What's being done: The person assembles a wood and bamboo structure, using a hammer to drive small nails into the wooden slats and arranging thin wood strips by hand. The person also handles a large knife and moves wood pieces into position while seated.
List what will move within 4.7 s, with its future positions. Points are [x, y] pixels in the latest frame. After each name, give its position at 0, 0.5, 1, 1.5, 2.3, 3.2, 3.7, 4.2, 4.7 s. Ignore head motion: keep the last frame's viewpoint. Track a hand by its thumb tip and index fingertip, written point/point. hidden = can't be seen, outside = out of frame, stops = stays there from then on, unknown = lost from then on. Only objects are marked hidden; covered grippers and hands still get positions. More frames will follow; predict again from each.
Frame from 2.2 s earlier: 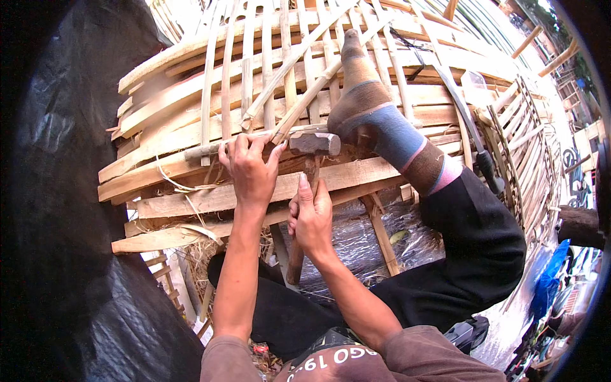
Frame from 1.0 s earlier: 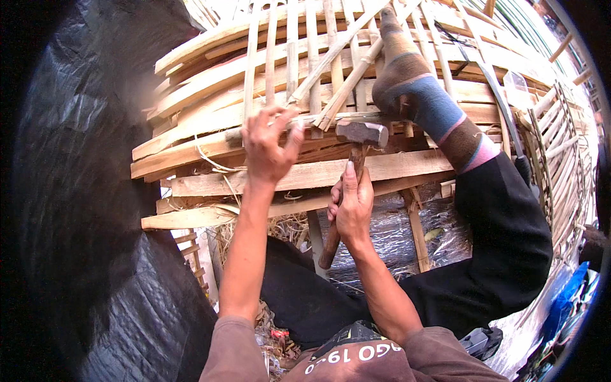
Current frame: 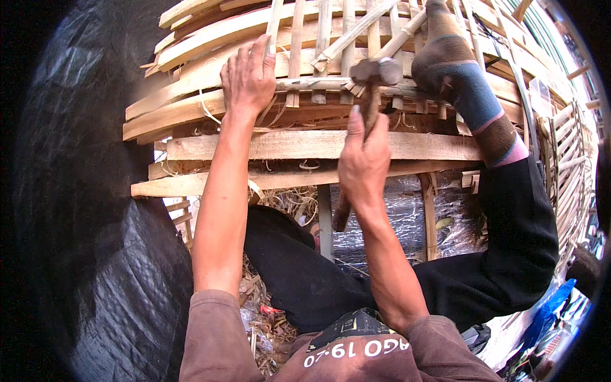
wooden-handled hammer: [368, 105] [433, 105] [373, 104] [410, 94] [439, 93] [373, 96] [399, 228] [401, 229] [449, 283]
bamboo slat panel with diagonal braces: [355, 27] [361, 33] [358, 35] [356, 41] [359, 47] [363, 14] [384, 12] stops
left hand: [270, 52]/[268, 32] [275, 48]/[269, 27] [270, 50]/[265, 31] [270, 56]/[261, 36] [270, 53]/[260, 31] [272, 53]/[261, 31] [316, 60]/[310, 33] [392, 67]/[384, 41] [360, 114]/[363, 80]
right hand: [355, 110]/[356, 125] [394, 114]/[401, 122] [364, 112]/[377, 116] [395, 106]/[402, 119] [413, 100]/[408, 110] [367, 111]/[377, 114] [392, 235]/[393, 235] [395, 237]/[391, 234] [438, 302]/[441, 282]

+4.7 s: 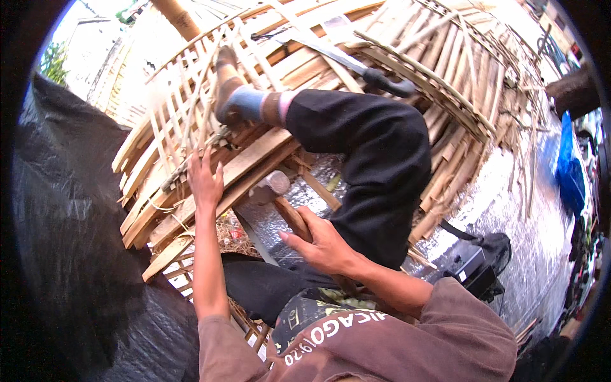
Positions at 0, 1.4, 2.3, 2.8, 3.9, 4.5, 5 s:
left hand: [219, 164]/[208, 147] [265, 237]/[257, 227] [281, 234]/[274, 225] [282, 234]/[274, 225] [282, 234]/[276, 226] [283, 231]/[275, 223] [280, 155]/[272, 151]
right hand: [283, 234]/[291, 222] [425, 83]/[427, 77] [356, 37]/[351, 36] [357, 36]/[351, 36] [353, 34]/[356, 36] [328, 11]/[327, 14] [298, 46]/[290, 50]

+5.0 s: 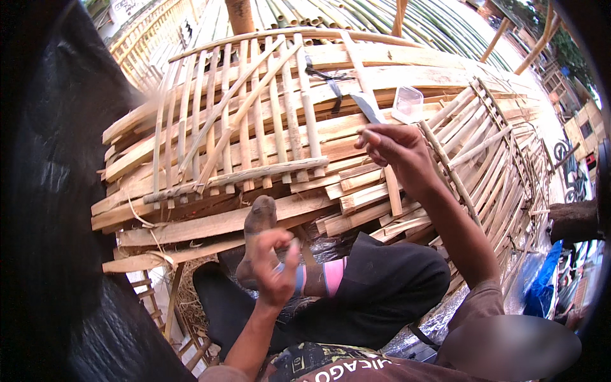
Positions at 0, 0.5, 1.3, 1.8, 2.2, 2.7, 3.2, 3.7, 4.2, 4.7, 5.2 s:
small nails: [362, 136] [339, 200] [345, 200] [354, 172] hidden hidden hidden hidden hidden hidden hidden
left hand: [294, 245]/[287, 238] [340, 220]/[343, 204] [339, 214]/[335, 201] [349, 177]/[348, 171] [328, 127]/[323, 123] [326, 134]/[328, 128] [329, 146]/[326, 127] [329, 147]/[326, 129] [323, 146]/[321, 125] [317, 140]/[320, 119] [320, 141]/[320, 121]
right hand: [372, 136]/[358, 132] [350, 206]/[336, 192] [358, 201]/[349, 193] [361, 173]/[354, 166] [356, 158]/[353, 158] [336, 134]/[337, 122] [336, 139]/[336, 125] [336, 140]/[336, 123] [379, 157]/[373, 136] [443, 278]/[449, 277] [422, 294]/[432, 289]

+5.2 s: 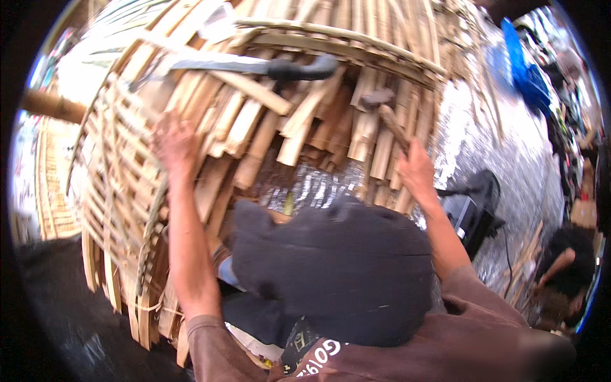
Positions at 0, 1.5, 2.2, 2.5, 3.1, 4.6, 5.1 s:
wooden-handled hammer: [393, 125] [192, 98] [190, 99] [193, 93] [192, 92] [339, 101] [344, 117]
right hand: [402, 154]/[410, 142] [215, 116]/[222, 105] [213, 112]/[220, 100] [212, 108]/[217, 96] [208, 105]/[213, 92] [349, 131]/[355, 116] [354, 148]/[362, 131]

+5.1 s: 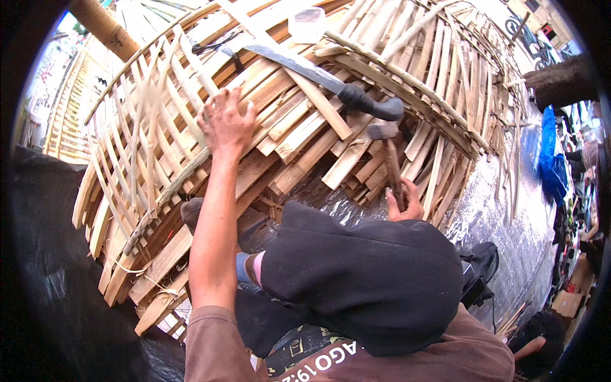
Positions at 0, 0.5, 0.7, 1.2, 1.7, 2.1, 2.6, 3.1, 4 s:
wooden-handled hammer: [391, 160] [366, 160] [360, 172] stops
bamboo slat panel with diagonal braces: [148, 129] [148, 129] [148, 129] [148, 129] [147, 136] [143, 142] [114, 170] [113, 177] [122, 174]
left hand: [249, 106]/[235, 88] [249, 106]/[239, 90] [249, 108]/[237, 92] [256, 106]/[244, 90] [268, 128]/[250, 112] [256, 132]/[248, 116] [210, 205]/[185, 179] [177, 246]/[154, 261] [161, 207]/[153, 200]
right hand: [390, 191]/[402, 178] [356, 186]/[362, 171] [283, 112]/[279, 100] [254, 82]/[257, 79] [260, 76]/[261, 74] [255, 86]/[259, 83] [228, 109]/[232, 109] [230, 127]/[235, 125] [237, 133]/[242, 131]

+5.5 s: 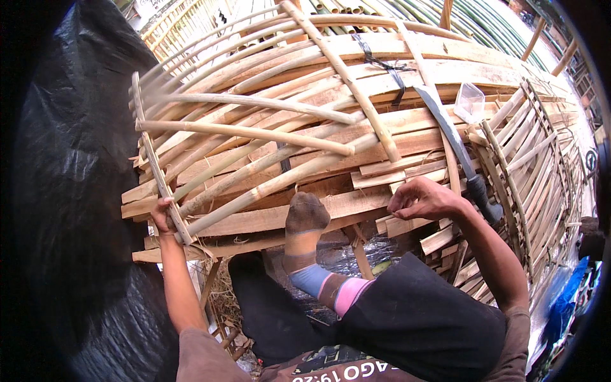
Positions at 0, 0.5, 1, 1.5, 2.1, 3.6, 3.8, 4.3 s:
bamboo slat panel with diagonal braces: [253, 115] [269, 121] stops
left hand: [163, 198]/[168, 184] [151, 163]/[156, 161] [325, 182]/[331, 167] [362, 206]/[361, 197] [332, 147]/[328, 139] unknown
right hand: [397, 218]/[393, 212] [392, 204]/[390, 201] [371, 171]/[372, 174] [371, 199]/[361, 202] [438, 279]/[442, 270] [294, 290]/[298, 256] [444, 202]/[451, 172] [495, 250]/[497, 245]

